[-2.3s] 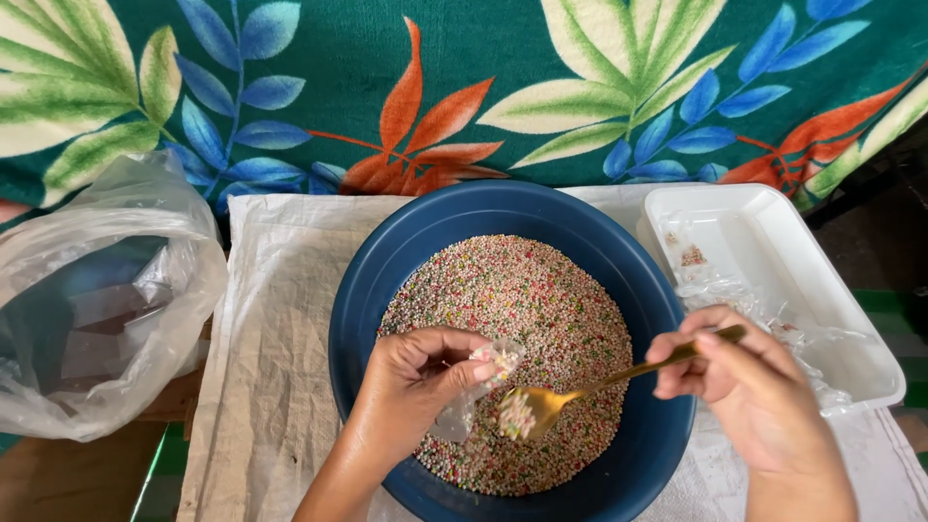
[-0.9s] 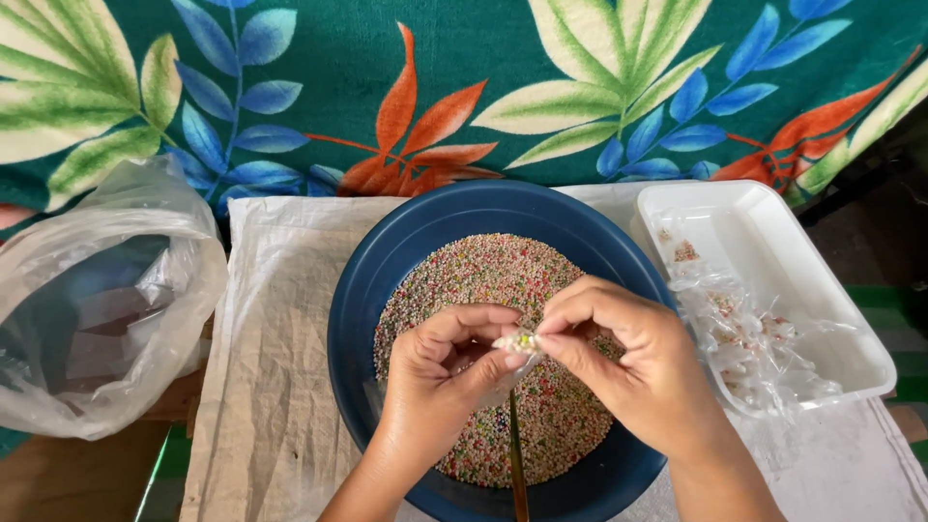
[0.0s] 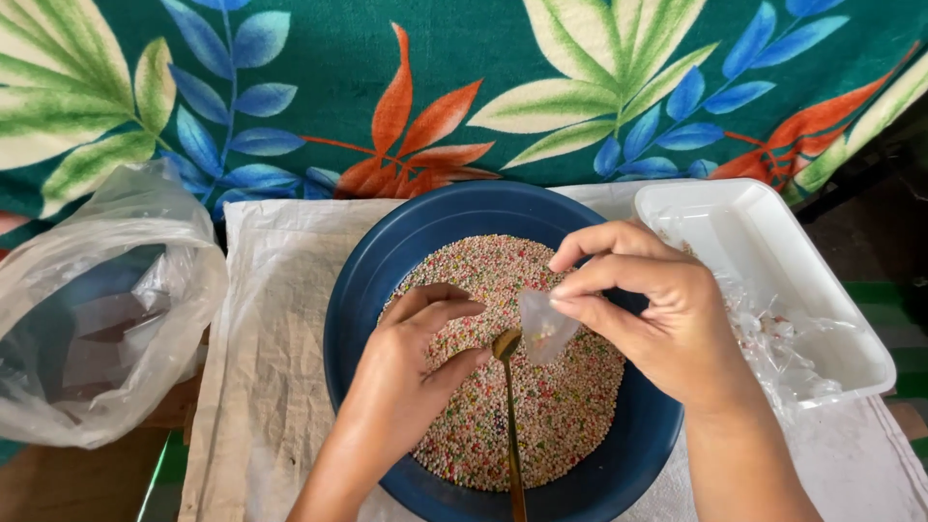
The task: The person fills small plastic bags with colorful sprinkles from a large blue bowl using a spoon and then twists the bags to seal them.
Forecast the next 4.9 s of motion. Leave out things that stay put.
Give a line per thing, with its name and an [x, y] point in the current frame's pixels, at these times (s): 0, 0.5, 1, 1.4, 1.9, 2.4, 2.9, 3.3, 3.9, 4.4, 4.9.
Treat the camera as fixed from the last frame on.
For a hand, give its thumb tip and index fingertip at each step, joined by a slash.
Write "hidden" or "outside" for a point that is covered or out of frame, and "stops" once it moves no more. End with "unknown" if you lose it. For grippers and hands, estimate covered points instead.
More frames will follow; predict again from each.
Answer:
small clear plastic bag: [545, 325] [593, 279] [549, 308] [613, 305] [575, 308] [601, 347] [579, 402] [535, 436] [563, 459] [571, 370] [542, 325]
left hand: [487, 352]/[484, 309] [496, 359]/[492, 318] [586, 326]/[589, 304] [567, 349]/[558, 387] [512, 391]/[521, 433] [537, 404]/[522, 458] [532, 445]/[503, 440] [570, 441]/[563, 401] [532, 465]/[542, 444] [565, 412]/[555, 398] [535, 356]/[525, 360]
right hand: [557, 298]/[555, 300] [684, 221]/[691, 228] [601, 241]/[609, 246] [707, 215]/[720, 215] [744, 227]/[709, 177] [562, 353]/[558, 393] [813, 272]/[753, 362] [564, 399]/[568, 437] [541, 426]/[540, 426] [688, 350]/[624, 324] [518, 390]/[527, 387]

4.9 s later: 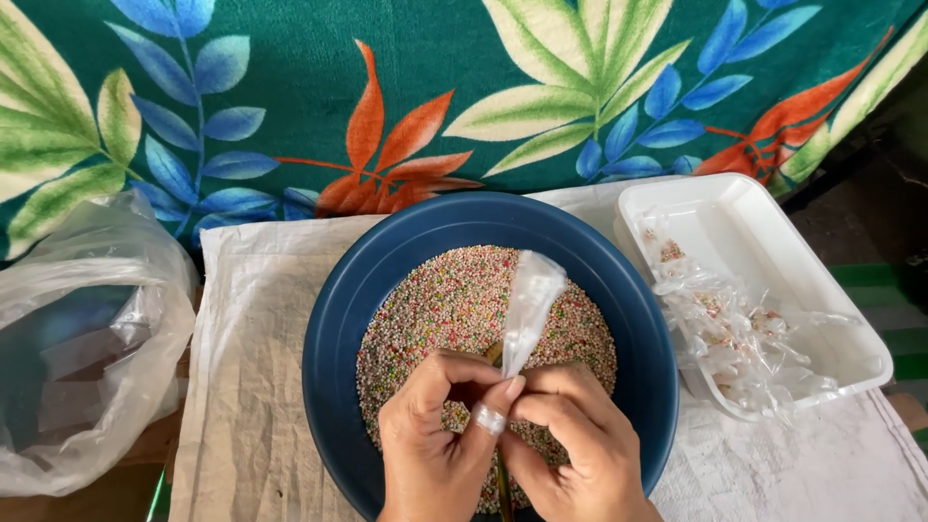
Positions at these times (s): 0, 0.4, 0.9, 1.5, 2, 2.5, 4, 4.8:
small clear plastic bag: [519, 345] [512, 380] [496, 363] [498, 382] [507, 392] [499, 398] [731, 249] hidden
left hand: [512, 379]/[502, 383] [533, 429]/[529, 419] [515, 395]/[489, 372] [532, 422]/[516, 386] [533, 437]/[521, 403] [523, 438]/[517, 405] [323, 410]/[302, 387] [152, 281]/[126, 254]
right hand: [498, 413]/[506, 410] [541, 403]/[542, 401] [523, 387]/[520, 384] [515, 415]/[514, 422] [549, 415]/[547, 418] [530, 408]/[543, 414] [793, 266]/[791, 268] [519, 467]/[498, 483]

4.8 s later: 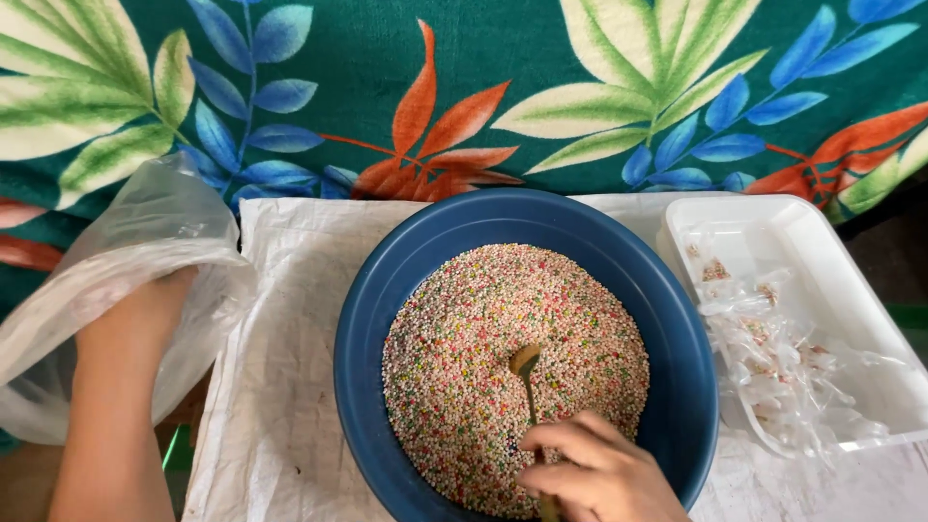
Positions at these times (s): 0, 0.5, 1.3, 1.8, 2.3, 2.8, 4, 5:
gold metal spoon: [532, 418] [556, 425] [737, 321] [603, 421] [688, 369] [643, 398] [527, 499] [527, 499]
small clear plastic bag: hidden [469, 410] [505, 374] [489, 371] [471, 372] [477, 365] [636, 341] [602, 348]
left hand: [197, 243]/[173, 213] [485, 429]/[462, 409] [529, 396]/[510, 371] [526, 386]/[511, 344] [510, 385]/[504, 344] [511, 380]/[495, 336] [612, 363]/[605, 411] [557, 439]/[552, 488]
right hand: [549, 473]/[525, 486] [597, 392]/[578, 374] [873, 306]/[872, 280] [655, 390]/[638, 380] [808, 344]/[794, 321] [736, 494]/[690, 481] [719, 283]/[708, 274] [589, 396]/[588, 435]

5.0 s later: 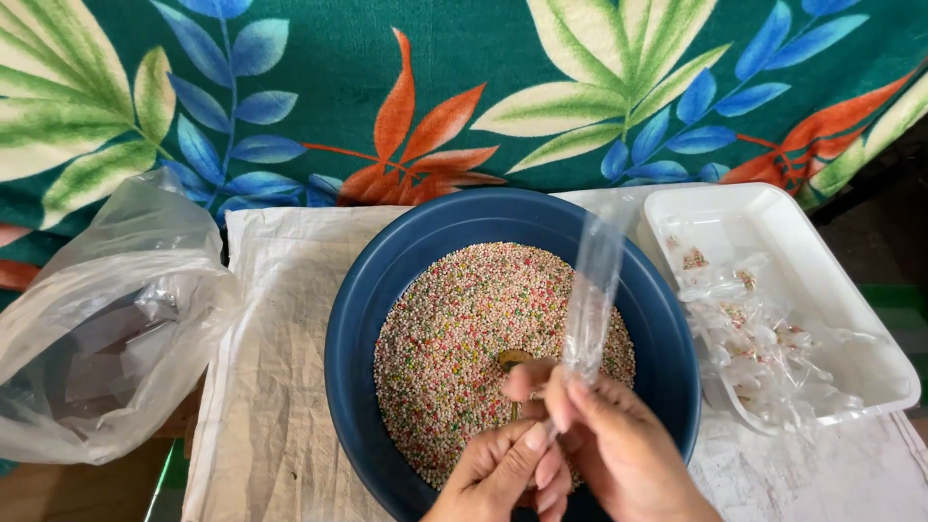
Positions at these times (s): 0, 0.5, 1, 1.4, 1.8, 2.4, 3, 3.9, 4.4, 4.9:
small clear plastic bag: [583, 341] [604, 410] [531, 445] [561, 442] [539, 367] [547, 374] [535, 374] [535, 407] [532, 400] [529, 418]
left hand: [544, 432]/[541, 481] [522, 463]/[513, 501] [578, 424]/[552, 419] [588, 442]/[583, 429] [546, 379]/[539, 377] [564, 416]/[556, 407] [553, 394]/[546, 391] [570, 416]/[561, 400] [528, 399]/[522, 366] [542, 428]/[517, 401]
right hand: [571, 388]/[573, 426] [811, 253]/[790, 343] [660, 456]/[661, 506] [701, 375]/[668, 442] [514, 447]/[529, 439] [580, 387]/[583, 379] [557, 400]/[561, 407] [555, 403]/[555, 410] [583, 388]/[575, 384] [560, 408]/[565, 417]

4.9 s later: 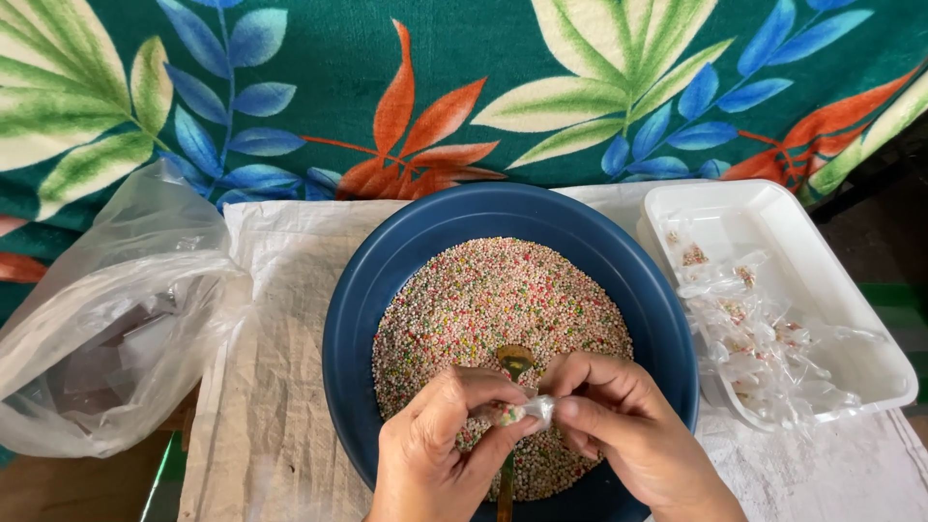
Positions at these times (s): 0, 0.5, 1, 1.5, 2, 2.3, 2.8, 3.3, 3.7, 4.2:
small clear plastic bag: [525, 412] [516, 420] [512, 417] [517, 428] [772, 259] hidden hidden hidden hidden hidden
large translucent plastic bag: [122, 316] [122, 316] [122, 316] [122, 316] [122, 316] [122, 316] [122, 316] [109, 308] [104, 217] [188, 240]
left hand: [537, 421]/[512, 395] [515, 427]/[502, 395] [498, 411]/[482, 399] [500, 424]/[486, 401] [378, 429]/[351, 367] [124, 357]/[140, 345] [192, 275]/[162, 260] [202, 255]/[174, 253] [193, 117]/[190, 102] [204, 204]/[212, 205]
right hand: [556, 402]/[560, 411] [531, 427]/[549, 428] [576, 412]/[575, 420] [571, 414]/[579, 427] [845, 262]/[855, 266] [640, 367]/[636, 345] [515, 472]/[493, 449] [514, 479]/[499, 451] [522, 474]/[509, 447] [527, 465]/[509, 434]

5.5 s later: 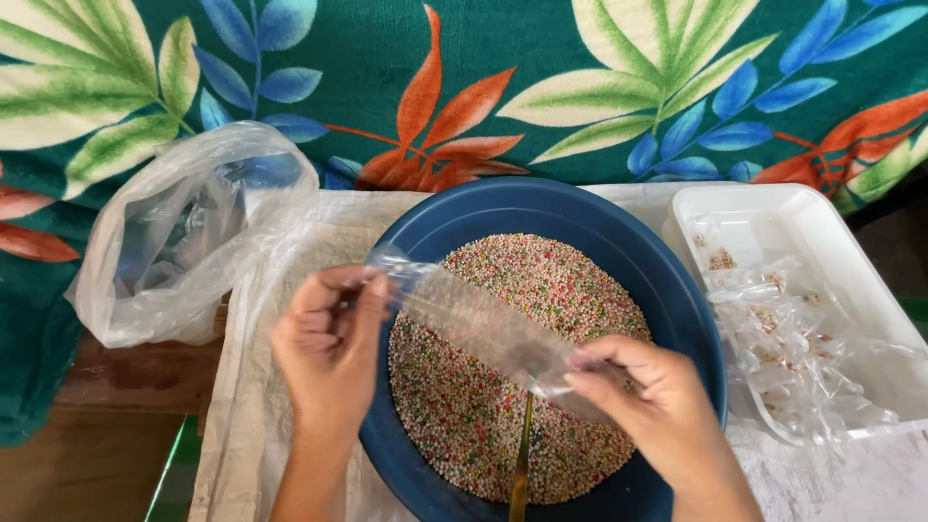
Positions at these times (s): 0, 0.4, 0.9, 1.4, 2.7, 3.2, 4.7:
gold metal spoon: [525, 435] [525, 435] [525, 435] [596, 390] [682, 344] [580, 430] [529, 439]
small clear plastic bag: [486, 326] [542, 386] [516, 358] [508, 355] [510, 356] [497, 345] [532, 364]
left hand: [383, 284]/[377, 275] [511, 367]/[469, 277] [502, 350]/[511, 387] [492, 346]/[485, 367] [499, 352]/[512, 339] [485, 338]/[495, 336] [508, 371]/[519, 370]
right hand: [570, 385]/[561, 363] [601, 387]/[597, 357] [550, 480]/[515, 446] [628, 374]/[613, 352] [865, 353]/[834, 330] [607, 395]/[585, 406] [551, 442]/[558, 344]

